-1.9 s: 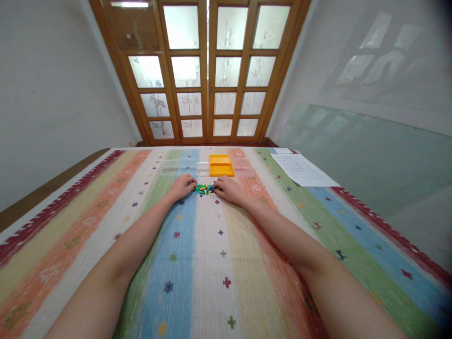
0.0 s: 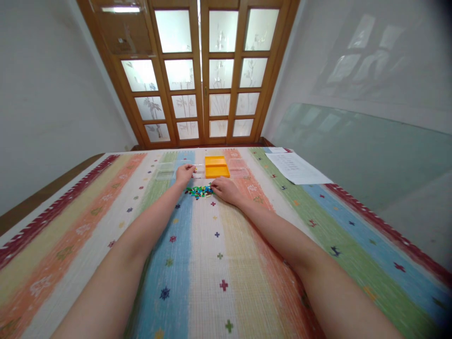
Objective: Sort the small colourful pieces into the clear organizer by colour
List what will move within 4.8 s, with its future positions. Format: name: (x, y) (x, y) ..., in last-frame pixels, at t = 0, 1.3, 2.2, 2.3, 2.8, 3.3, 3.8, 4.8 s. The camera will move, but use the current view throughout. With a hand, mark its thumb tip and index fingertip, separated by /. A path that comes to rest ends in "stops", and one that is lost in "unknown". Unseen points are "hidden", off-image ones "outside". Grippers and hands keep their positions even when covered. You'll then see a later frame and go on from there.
small reddish piece: (212, 186) (227, 170) (235, 167) hidden hidden hidden hidden hidden
small green piece: hidden (189, 188) (189, 186) (188, 184) (173, 174) hidden hidden (166, 175)
left hand: (196, 167)/(196, 169) (188, 189)/(191, 189) (189, 187)/(189, 188) (187, 185)/(187, 185) (172, 174)/(174, 175) unknown
right hand: (212, 188)/(212, 189) (230, 173)/(226, 173) (237, 171)/(234, 166) (234, 171)/(231, 167) (215, 185)/(212, 186) (214, 187)/(211, 189) (209, 191)/(210, 193) (212, 191)/(209, 193)

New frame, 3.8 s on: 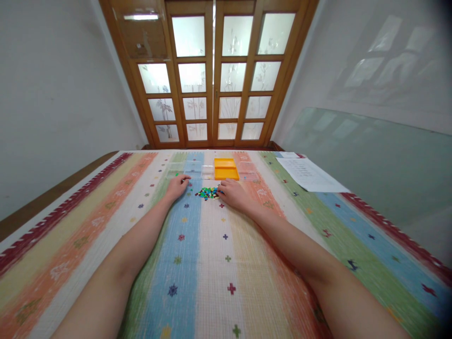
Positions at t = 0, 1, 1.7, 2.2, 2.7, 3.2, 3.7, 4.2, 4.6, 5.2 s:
small dark blue piece: hidden (198, 191) (196, 190) (190, 180) (189, 174) stops
small brown piece: hidden hidden hidden hidden hidden (216, 196) (219, 190) (233, 177) hidden hidden
left hand: (188, 181)/(191, 179) (195, 195)/(199, 193) (193, 191)/(198, 193) (189, 182)/(194, 179) unknown
right hand: (217, 193)/(219, 195) (220, 194)/(218, 195) (221, 194)/(219, 195) (222, 193)/(219, 194) (222, 195)/(219, 197) (217, 201)/(215, 200) (220, 192)/(219, 193) (236, 178)/(231, 178) (238, 177)/(234, 169) (228, 189)/(224, 190)

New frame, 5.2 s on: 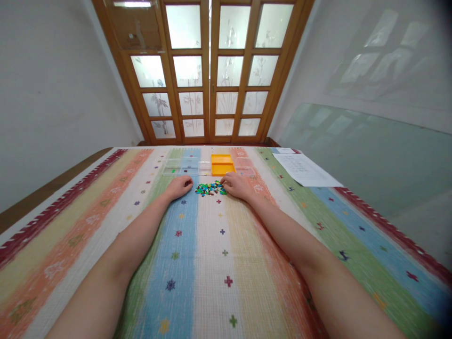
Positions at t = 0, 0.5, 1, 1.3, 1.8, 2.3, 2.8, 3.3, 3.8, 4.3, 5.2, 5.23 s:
small green piece: (192, 185) (185, 173) (175, 170) hidden hidden hidden hidden hidden hidden hidden hidden hidden
small reddish piece: hidden hidden hidden hidden (220, 183) (225, 175) (231, 172) (244, 167) hidden hidden hidden hidden
left hand: (191, 185)/(192, 187) (185, 177)/(187, 175) (173, 170)/(174, 167) (174, 172)/(172, 164) (179, 174)/(182, 171) (187, 179)/(192, 176) (188, 180)/(192, 178) (187, 181)/(192, 179) (193, 183)/(197, 183) (199, 188)/(202, 188) stops
right hand: (225, 185)/(221, 185) (221, 186)/(220, 187) (220, 187)/(219, 187) (220, 187)/(219, 187) (220, 184)/(220, 186) (227, 177)/(228, 176) (235, 173)/(232, 172) (247, 169)/(243, 164) (240, 172)/(236, 168) (226, 179)/(222, 179) (219, 185)/(215, 185) (219, 186)/(215, 185)

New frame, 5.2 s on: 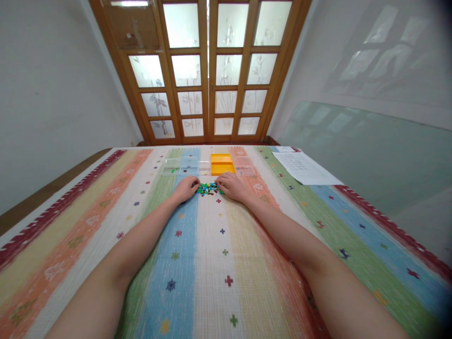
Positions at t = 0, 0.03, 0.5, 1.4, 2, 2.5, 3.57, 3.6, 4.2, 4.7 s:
small dark blue piece: (198, 185) (198, 185) (198, 185) (188, 173) (182, 170) hidden hidden hidden hidden hidden
small green piece: hidden hidden hidden hidden hidden hidden (196, 188) (196, 188) (194, 179) (175, 169)
left hand: (197, 186)/(199, 186) (197, 185)/(199, 186) (197, 188)/(199, 188) (187, 175)/(189, 174) (180, 170)/(182, 170) (181, 172)/(184, 169) (195, 189)/(199, 190) (195, 190)/(199, 190) (193, 181)/(194, 179) (176, 170)/(175, 168)

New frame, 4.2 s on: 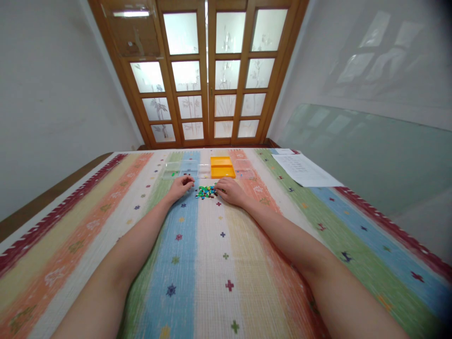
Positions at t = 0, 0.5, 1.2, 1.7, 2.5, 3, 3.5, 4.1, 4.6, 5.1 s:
small green piece: (194, 182) (175, 172) (173, 175) hidden hidden hidden hidden hidden hidden hidden
small green piece: hidden hidden hidden hidden (199, 189) (200, 190) (193, 182) (176, 174) (173, 173) hidden
left hand: (193, 184)/(194, 183) (176, 173)/(176, 172) (171, 176)/(168, 167) (187, 180)/(190, 179) (200, 190)/(198, 191) (200, 193)/(200, 193) (192, 184)/(193, 183) (174, 178)/(177, 173) (172, 178)/(171, 169) (174, 177)/(170, 168)

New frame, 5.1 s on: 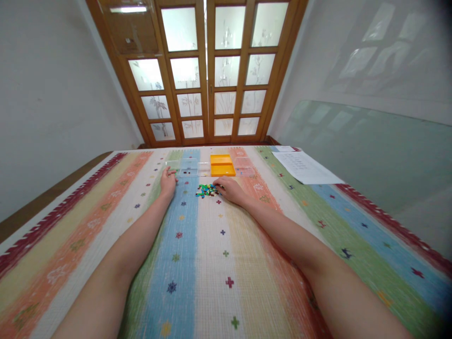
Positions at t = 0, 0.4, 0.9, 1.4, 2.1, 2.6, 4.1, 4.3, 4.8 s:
small reddish piece: (214, 185) (216, 181) (238, 168) hidden hidden hidden hidden hidden hidden
left hand: (174, 176)/(170, 167) (179, 176)/(181, 170) (194, 184)/(199, 183) (204, 193)/(210, 187) (211, 194)/(215, 189) (202, 183)/(206, 176) (208, 186)/(212, 186) stops
right hand: (217, 187)/(213, 187) (219, 184)/(215, 184) (240, 170)/(237, 168) (239, 172)/(235, 170) (226, 178)/(223, 179) (225, 179)/(222, 180) (229, 188)/(224, 189) (227, 189)/(223, 189) (225, 190)/(222, 191)

